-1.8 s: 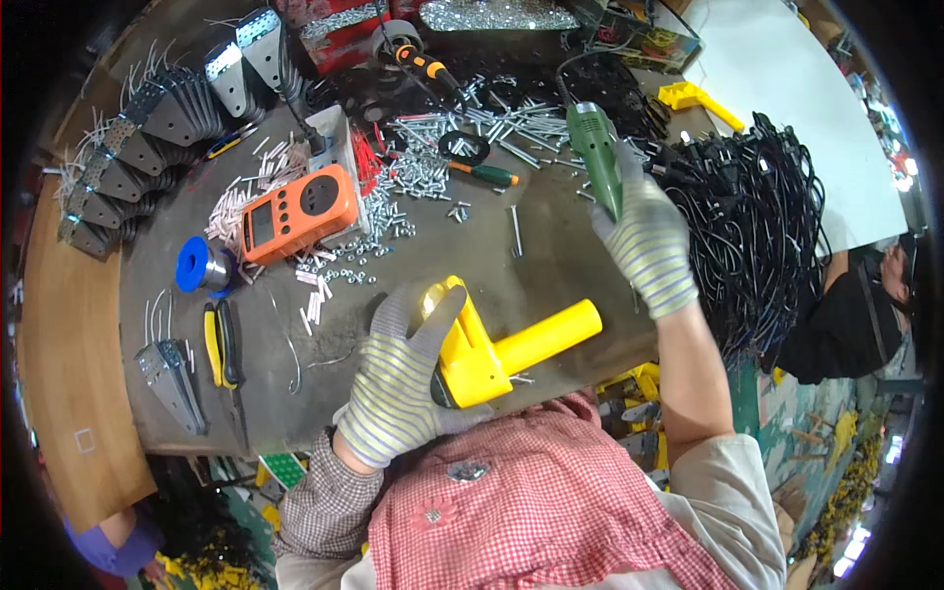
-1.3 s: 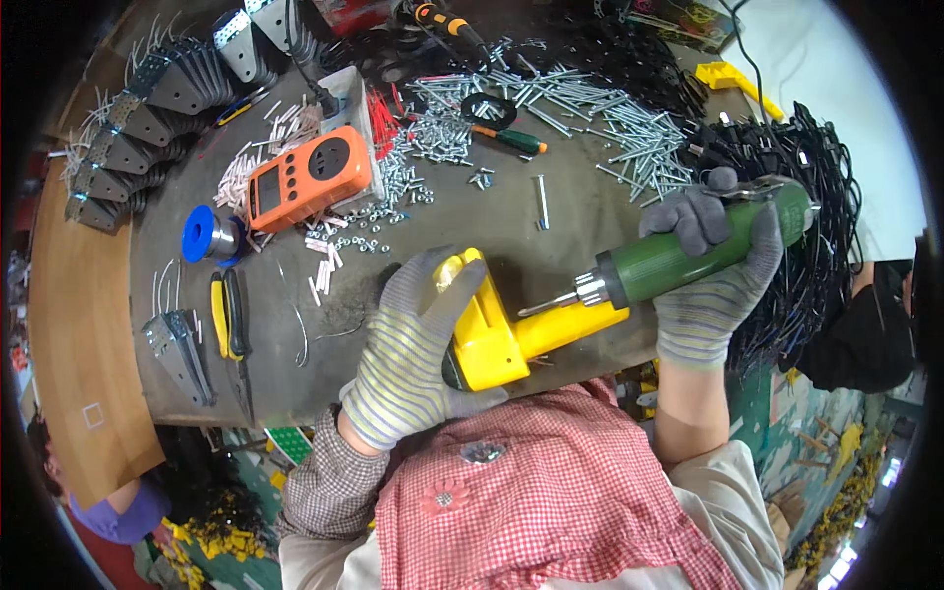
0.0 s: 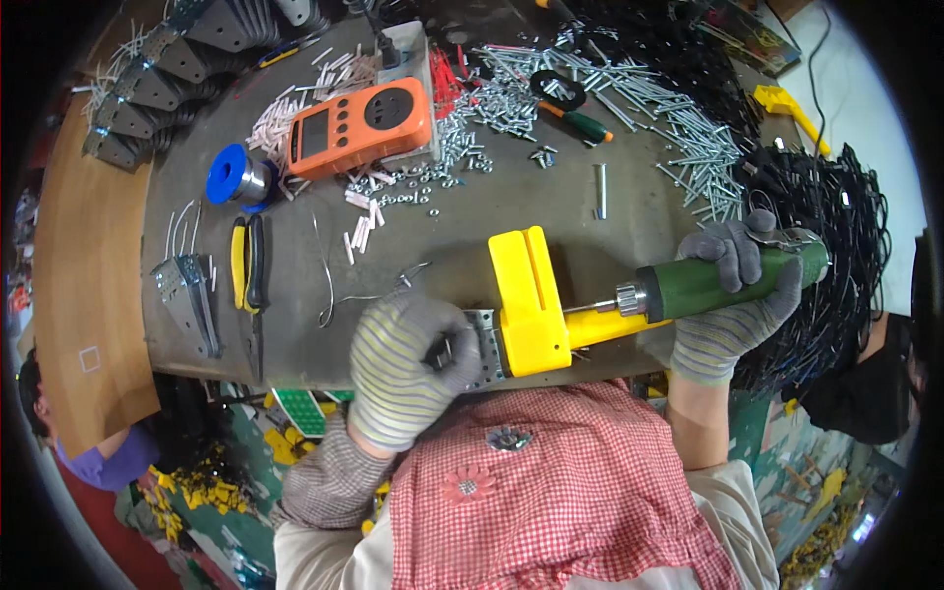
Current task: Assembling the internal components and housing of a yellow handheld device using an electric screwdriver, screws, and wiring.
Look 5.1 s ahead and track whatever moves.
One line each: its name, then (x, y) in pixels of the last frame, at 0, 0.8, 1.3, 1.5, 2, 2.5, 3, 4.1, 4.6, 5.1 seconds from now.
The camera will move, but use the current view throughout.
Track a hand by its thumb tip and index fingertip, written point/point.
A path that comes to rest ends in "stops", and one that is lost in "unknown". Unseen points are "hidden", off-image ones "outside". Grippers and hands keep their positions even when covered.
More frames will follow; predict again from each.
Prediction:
green electric screwdriver: (708, 285) (710, 286) (707, 287) (707, 286) (708, 286) (707, 285) (709, 285) (716, 341) (712, 338) (710, 333)
left hand: (460, 329)/(452, 323) (482, 344)/(477, 322) (478, 343)/(477, 321) (481, 345)/(479, 320) (480, 342)/(479, 321) (481, 344)/(482, 322) (484, 348)/(487, 322) (461, 349)/(461, 346) (491, 379)/(477, 376) (476, 395)/(477, 388)
right hand: (807, 268)/(774, 229) (812, 274)/(780, 227) (813, 278)/(781, 240) (813, 276)/(781, 236) (813, 277)/(781, 239) (814, 275)/(779, 237) (810, 280)/(782, 237) (814, 342)/(791, 301) (807, 336)/(784, 298) (807, 329)/(784, 287)

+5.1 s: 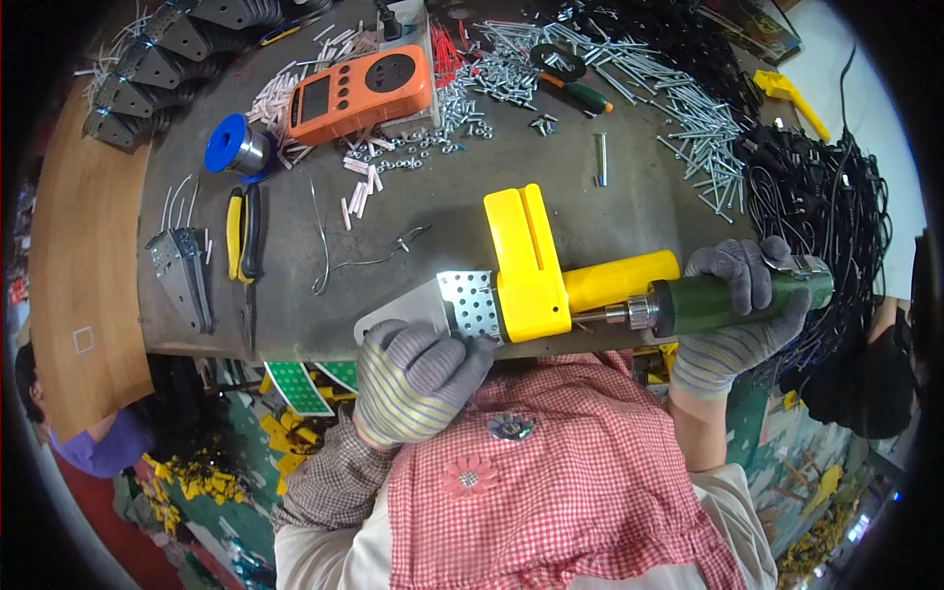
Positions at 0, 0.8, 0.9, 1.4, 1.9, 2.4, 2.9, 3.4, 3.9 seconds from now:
green electric screwdriver: (715, 299) (716, 296) (716, 296) (717, 294) (733, 309) (832, 324) (817, 329) (725, 122) (719, 107)
pile of long silver screws: (689, 118) (689, 118) (689, 118) (689, 118) (689, 118) (677, 97) (651, 74) (606, 107) (616, 86)
left hand: (475, 364)/(476, 355) (489, 350)/(482, 334) (489, 347)/(481, 325) (485, 346)/(491, 325) (488, 345)/(483, 340) (712, 221)/(734, 217) (656, 136)/(657, 101) (653, 109)/(682, 83) (415, 332)/(411, 257)

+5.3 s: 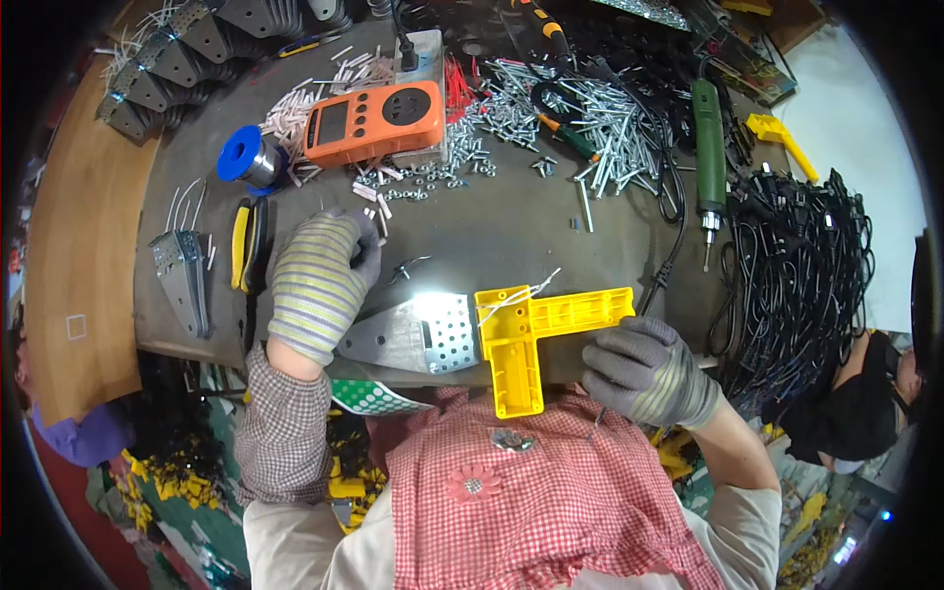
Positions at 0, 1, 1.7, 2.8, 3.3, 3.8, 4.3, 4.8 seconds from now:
black power cord: (673, 243) (670, 230) (671, 231) (670, 220) (672, 231) stops
small white insulating sleeve: hidden (458, 276) (484, 301) (562, 295) (530, 332) hidden hidden hidden
left hand: (369, 243)/(366, 234) (469, 286)/(464, 265) (496, 325)/(497, 307) (500, 285)/(493, 268) (364, 226)/(364, 216) (505, 309)/(504, 286) (516, 318)/(516, 298) (518, 320)/(517, 303)
right hand: (610, 388)/(596, 382) (548, 303)/(537, 293) (547, 321)/(545, 304) (595, 293)/(591, 266) (557, 310)/(551, 292) (547, 319)/(546, 301) (561, 318)/(557, 305) (555, 321)/(558, 305)

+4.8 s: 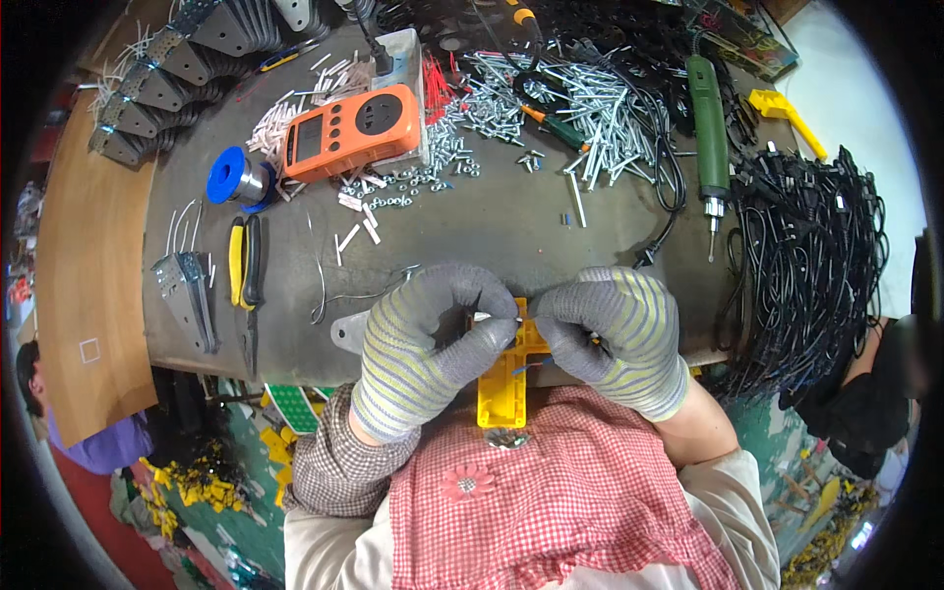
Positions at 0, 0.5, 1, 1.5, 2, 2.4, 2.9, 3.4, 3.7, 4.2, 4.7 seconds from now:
black power cord: (665, 229) (663, 229) (665, 230) (670, 232) (675, 220) (677, 203) (684, 214) (664, 217) stops
small white insulating sleeve: (481, 317) (500, 323) (520, 329) (539, 335) hidden hidden hidden hidden hidden hidden hidden
red indicator light with wires: hidden hidden hidden hidden hidden hidden (533, 229) (501, 281) (501, 283) (456, 304) (526, 337)
left hand: (501, 330)/(499, 312) (507, 351)/(509, 328) (515, 357)/(517, 339) (513, 372)/(516, 256) (414, 363)/(438, 337) (466, 80)/(469, 74) (515, 222)/(513, 192) (495, 290)/(490, 257) (469, 302)/(466, 288) (433, 302)/(421, 295) (497, 343)/(490, 332)
right hand: (541, 328)/(543, 312) (549, 339)/(520, 294) (545, 358)/(524, 288) (568, 336)/(555, 310) (554, 308)/(552, 287) (620, 246)/(607, 240) (584, 288)/(582, 259) (546, 284)/(541, 268) (534, 287)/(539, 269) (557, 319)/(555, 310) (558, 318)/(561, 302)

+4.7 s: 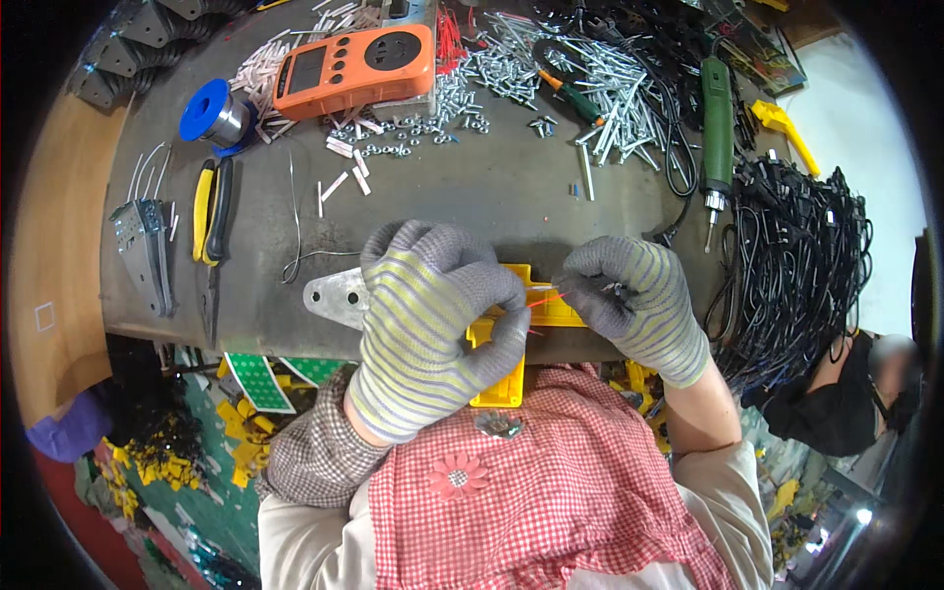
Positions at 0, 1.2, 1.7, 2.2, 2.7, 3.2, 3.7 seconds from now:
black power cord: (683, 201) (674, 202) (670, 202) (666, 203) stops
red indicator light with wires: (534, 308) (505, 326) (497, 296) hidden hidden hidden (499, 288)
left hand: (499, 314)/(495, 301) (504, 292)/(508, 274) (511, 297)/(508, 279) (525, 308)/(521, 298) (513, 305)/(506, 295) (513, 328)/(507, 310) (480, 334)/(486, 278)
right hand: (564, 292)/(569, 275) (572, 322)/(586, 278) (540, 308)/(553, 285) (554, 329)/(572, 324) (553, 332)/(562, 311) (552, 326)/(562, 318) (564, 343)/(580, 308)

